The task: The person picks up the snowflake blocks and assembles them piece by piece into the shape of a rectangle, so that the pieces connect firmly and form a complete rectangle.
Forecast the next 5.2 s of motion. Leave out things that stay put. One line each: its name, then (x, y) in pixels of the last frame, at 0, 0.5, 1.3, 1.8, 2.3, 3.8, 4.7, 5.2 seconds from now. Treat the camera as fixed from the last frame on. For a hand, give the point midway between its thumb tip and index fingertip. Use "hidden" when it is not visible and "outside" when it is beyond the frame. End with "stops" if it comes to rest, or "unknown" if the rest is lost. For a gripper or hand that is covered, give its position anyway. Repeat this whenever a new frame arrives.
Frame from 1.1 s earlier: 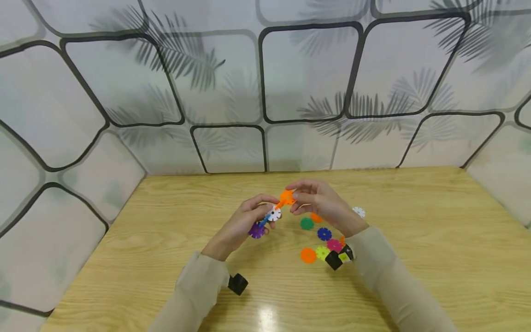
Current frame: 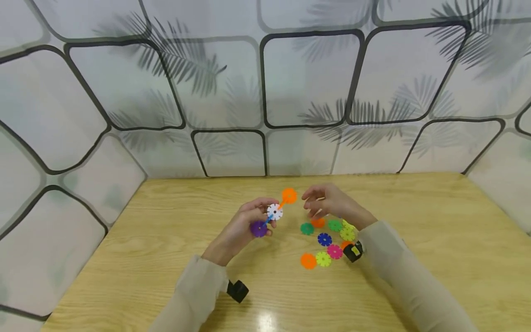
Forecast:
multicolored snowflake block chain: (274, 213) (273, 217) (270, 221) (267, 229) (264, 233) (268, 232) stops
orange snowflake block: (290, 196) (290, 199) (282, 201) (284, 209) (284, 213) (284, 212) stops
dark green snowflake block: (307, 229) (307, 229) (302, 221) (297, 203) (294, 207) (292, 204) (287, 198) (287, 201)
left hand: (273, 209) (277, 210) (275, 205) (281, 212) (282, 215) (283, 215) (278, 212) (278, 219)
right hand: (304, 202) (305, 226) (301, 218) (297, 201) (295, 206) (291, 206) (319, 200) (323, 205)

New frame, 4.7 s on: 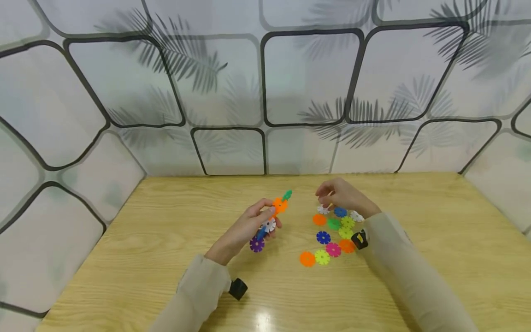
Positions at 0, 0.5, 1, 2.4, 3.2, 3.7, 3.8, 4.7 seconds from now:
white snowflake block: (323, 209) (323, 209) (322, 208) (319, 206) (311, 205) stops
right hand: (317, 198) (322, 203) (322, 209) (318, 203) (311, 202) stops

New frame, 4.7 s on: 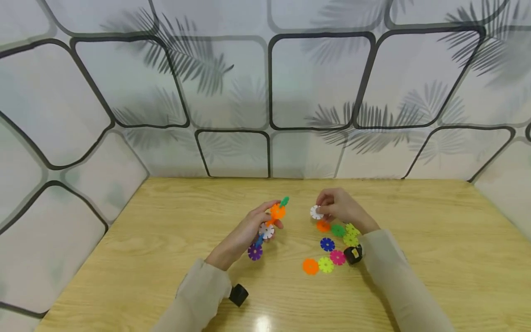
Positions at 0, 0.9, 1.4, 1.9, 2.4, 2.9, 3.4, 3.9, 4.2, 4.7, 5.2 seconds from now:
multicolored snowflake block chain: (266, 231) (269, 224) (271, 238) (249, 255) (256, 247) (254, 252) (269, 252) (270, 255) (273, 256) (275, 263) (273, 263)
orange snowflake block: (278, 211) (271, 202) (281, 215) (276, 222) (278, 224) (277, 227) (284, 231) (281, 234) (280, 234) (280, 240) (277, 239)
dark green snowflake block: (285, 201) (274, 191) (288, 206) (286, 214) (287, 214) (286, 216) (290, 218) (286, 222) (285, 224) (283, 227) (280, 227)
white snowflake block: (316, 212) (315, 210) (298, 199) (297, 204) (295, 209) (293, 212) (293, 210) (288, 211) (283, 210) (284, 216) (281, 215)
left hand: (277, 208) (271, 212) (288, 211) (284, 216) (283, 218) (282, 220) (289, 223) (288, 218) (286, 218) (286, 224) (284, 223)
right hand: (315, 209) (314, 206) (300, 195) (296, 200) (295, 206) (293, 210) (293, 206) (288, 206) (287, 205) (315, 198) (323, 200)

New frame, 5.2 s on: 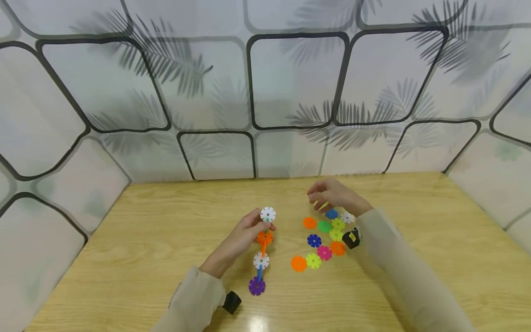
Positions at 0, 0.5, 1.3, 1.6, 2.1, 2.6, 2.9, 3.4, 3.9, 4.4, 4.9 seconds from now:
yellow-green snowflake block: hidden (320, 205) (320, 205) (320, 206) (318, 205) (319, 203) (319, 204) (320, 202) (317, 205) (311, 208) (303, 215)
right hand: (309, 197) (322, 188) (321, 203) (320, 205) (319, 207) (321, 205) (321, 204) (322, 200) (317, 202) (311, 204) (305, 215)

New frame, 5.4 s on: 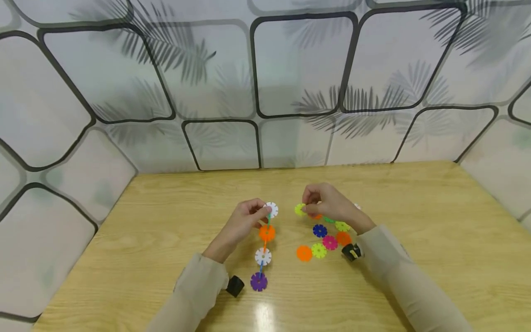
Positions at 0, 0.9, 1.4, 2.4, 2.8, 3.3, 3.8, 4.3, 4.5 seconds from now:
multicolored snowflake block chain: (263, 256) (266, 253) (268, 256) (278, 257) (280, 256) (282, 252) (283, 249) stops
orange snowflake block: (267, 233) (269, 230) (270, 233) (277, 234) (278, 232) (280, 229) (282, 226) stops
dark green snowflake block: (269, 221) (269, 218) (272, 221) (276, 221) (277, 221) (280, 217) (281, 215) stops
white snowflake block: (270, 210) (270, 207) (273, 209) (275, 209) (276, 208) (278, 206) (280, 204) stops
yellow-green snowflake block: (300, 209) (290, 210) (286, 209) (287, 207) (286, 206) (289, 205) (291, 203) stops
left hand: (271, 212) (270, 209) (272, 210) (275, 211) (277, 210) (280, 215) (281, 217) (284, 223) (284, 226)
right hand: (304, 209) (294, 210) (291, 211) (290, 210) (290, 210) (294, 207) (296, 205) stops

